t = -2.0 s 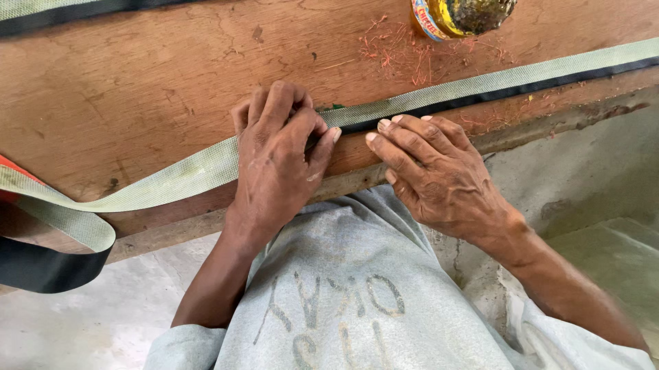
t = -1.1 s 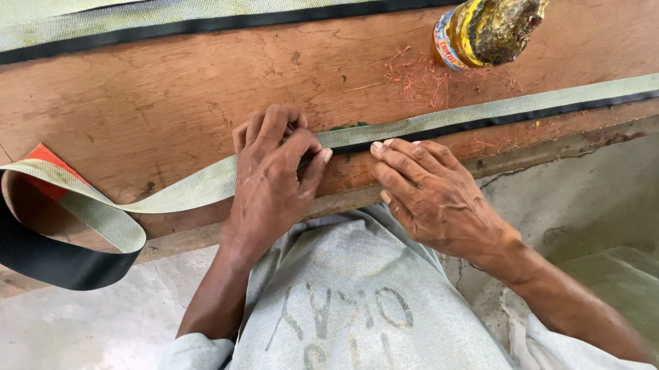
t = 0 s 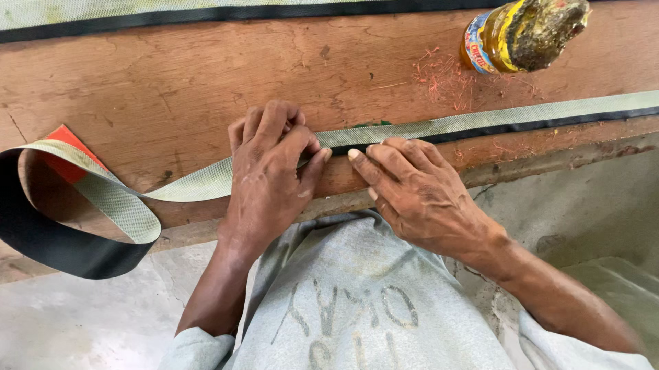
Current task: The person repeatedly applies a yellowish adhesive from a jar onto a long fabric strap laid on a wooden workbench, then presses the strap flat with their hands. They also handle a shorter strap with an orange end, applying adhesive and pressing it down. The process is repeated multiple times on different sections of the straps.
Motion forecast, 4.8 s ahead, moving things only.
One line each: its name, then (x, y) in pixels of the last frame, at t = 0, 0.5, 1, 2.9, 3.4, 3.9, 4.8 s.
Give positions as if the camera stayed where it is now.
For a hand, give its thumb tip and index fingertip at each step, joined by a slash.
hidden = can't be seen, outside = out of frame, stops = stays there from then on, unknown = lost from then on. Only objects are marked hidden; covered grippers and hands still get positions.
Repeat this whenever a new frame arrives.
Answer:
green and black strap with orange end: (340, 139) (323, 138) (308, 138) (455, 123) (405, 131) (352, 138) (424, 122)
left hand: (330, 158)/(315, 154) (304, 158)/(289, 153) (305, 156)/(282, 149) (448, 144)/(435, 136) (222, 162)/(211, 133) (105, 167)/(83, 143) (423, 142)/(408, 135)
right hand: (372, 195)/(356, 156) (360, 197)/(342, 165) (332, 197)/(327, 177) (567, 152)/(568, 142) (463, 151)/(461, 140) (464, 149)/(460, 140) (455, 166)/(449, 139)

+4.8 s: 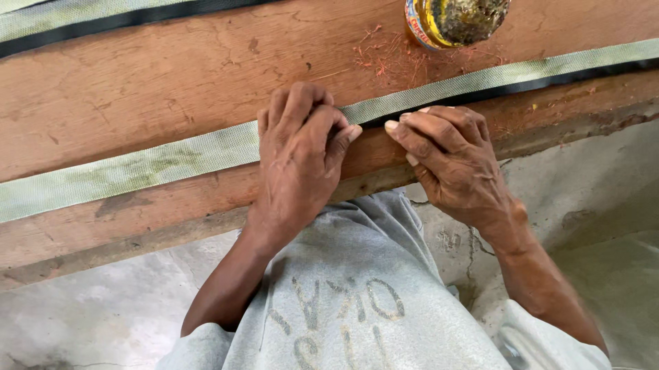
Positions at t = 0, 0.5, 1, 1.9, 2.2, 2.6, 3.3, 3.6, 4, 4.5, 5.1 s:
green and black strap with orange end: (360, 111) (362, 113) (342, 119) (312, 126) (302, 128) (295, 130) (277, 136) (259, 139) (256, 137) (236, 142) (252, 139)
left hand: (361, 133)/(342, 128) (355, 132)/(338, 130) (331, 137)/(311, 133) (304, 145)/(281, 141) (298, 143)/(280, 144) (297, 149)/(267, 144) (275, 151)/(253, 149) (251, 158)/(230, 156) (253, 154)/(232, 156) (226, 160)/(205, 160) (229, 157)/(207, 159)
right hand: (405, 153)/(390, 126) (403, 158)/(382, 129) (400, 165)/(381, 147) (352, 185)/(355, 167) (349, 178)/(330, 145) (327, 187)/(327, 164) (312, 185)/(299, 153) (299, 204)/(312, 185) (289, 197)/(273, 156) (280, 198)/(248, 164) (308, 178)/(271, 150)

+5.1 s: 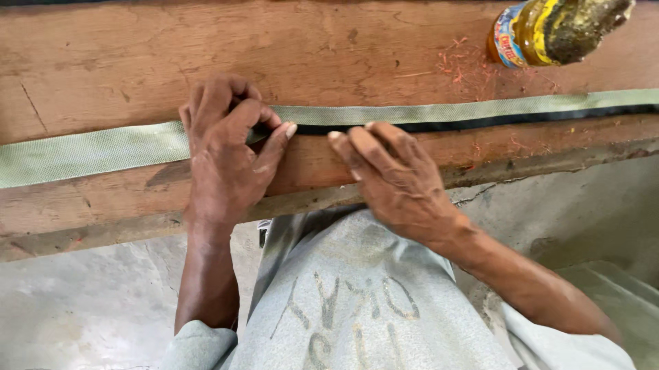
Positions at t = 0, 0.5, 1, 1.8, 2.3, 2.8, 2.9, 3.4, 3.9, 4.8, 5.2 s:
green and black strap with orange end: (321, 118) (363, 117) (464, 125) (450, 120) (426, 119) (417, 118) (414, 117) (392, 119) (378, 118) (355, 118) (337, 119)
left hand: (293, 131)/(275, 129) (308, 132)/(291, 131) (457, 145)/(453, 131) (443, 133)/(434, 124) (421, 135)/(404, 128) (413, 131)/(397, 122) (415, 131)/(395, 119) (380, 132)/(365, 129) (378, 129)/(356, 121) (354, 133)/(327, 126) (318, 134)/(297, 130)
right hand: (362, 167)/(338, 131) (540, 142)/(546, 112) (624, 153)/(629, 129) (462, 174)/(457, 138) (449, 182)/(449, 166) (431, 175)/(428, 139) (423, 178)/(422, 147) (423, 183)/(415, 154) (387, 186)/(391, 156) (367, 184)/(368, 151) (374, 187)/(366, 160)

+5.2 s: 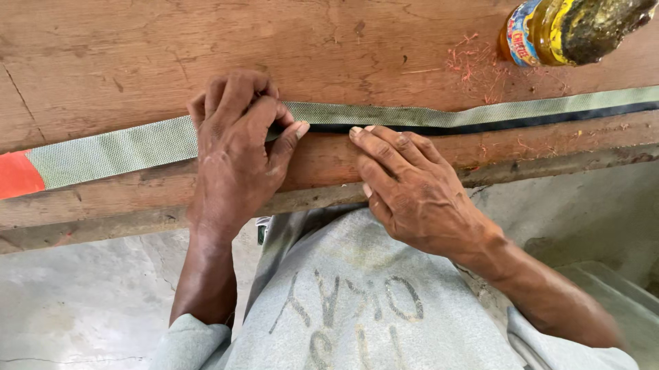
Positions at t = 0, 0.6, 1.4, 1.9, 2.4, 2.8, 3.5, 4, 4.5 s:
green and black strap with orange end: (329, 116) (320, 114) (314, 116) (359, 116) (460, 125) (457, 121) (454, 121) (442, 119) (437, 118)
left hand: (310, 131)/(288, 127) (304, 132)/(277, 122) (283, 127)/(262, 128) (315, 126)/(295, 128) (446, 142)/(444, 134) (435, 140)/(422, 130) (422, 139)/(402, 128) (403, 135)/(385, 126) (377, 133)/(361, 125)
right hand: (367, 187)/(358, 159) (334, 187)/(332, 164) (331, 175)/(297, 128) (542, 150)/(547, 127) unknown

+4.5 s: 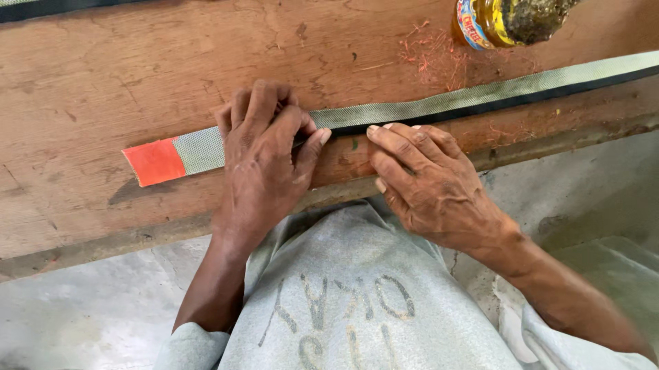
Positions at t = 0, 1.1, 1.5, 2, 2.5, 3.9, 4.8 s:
green and black strap with orange end: (386, 113) (378, 117) (373, 119) (368, 121) (375, 122) (506, 113) (506, 106)
left hand: (328, 136)/(309, 130) (299, 137)/(275, 132) (274, 143)/(247, 143) (267, 143)/(237, 138) (243, 145)/(215, 144) (406, 145)/(403, 140) (390, 135)/(371, 129)
right hand: (378, 181)/(372, 155) (343, 181)/(326, 148) (334, 189)/(324, 166) (300, 193)/(292, 165) (293, 190)/(263, 154) (568, 139)/(572, 125) (411, 179)/(405, 158)

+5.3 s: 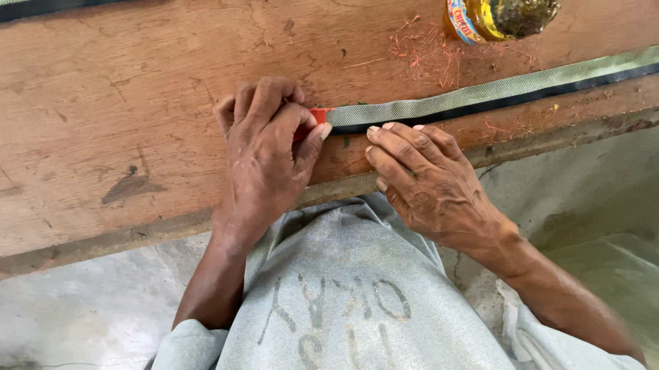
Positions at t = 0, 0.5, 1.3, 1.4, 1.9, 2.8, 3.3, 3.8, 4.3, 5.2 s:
green and black strap with orange end: (474, 99) (468, 98) (457, 104) (456, 103) (452, 103) (442, 97) (442, 99) (453, 104) (528, 99) (421, 86)
glue jar with yellow lid: (499, 18) (499, 18) (499, 18) (499, 18) (499, 18) (499, 18) (511, 19) (294, 157) (316, 62) (501, 98)
left hand: (328, 132)/(311, 127) (331, 129)/(305, 126) (308, 139)/(286, 132) (308, 138)/(283, 128) (292, 138)/(276, 137) (279, 123)/(250, 102) (261, 150)/(264, 139) (389, 207)/(381, 170) (383, 201)/(387, 150) (237, 119)/(236, 108)
right hand: (381, 179)/(368, 150) (368, 180)/(350, 143) (353, 179)/(326, 144) (346, 178)/(324, 147) (335, 185)/(304, 144) (460, 119)/(498, 81) (465, 67)/outside (307, 158)/(264, 130) (288, 107)/(275, 21) (437, 107)/(512, 68)

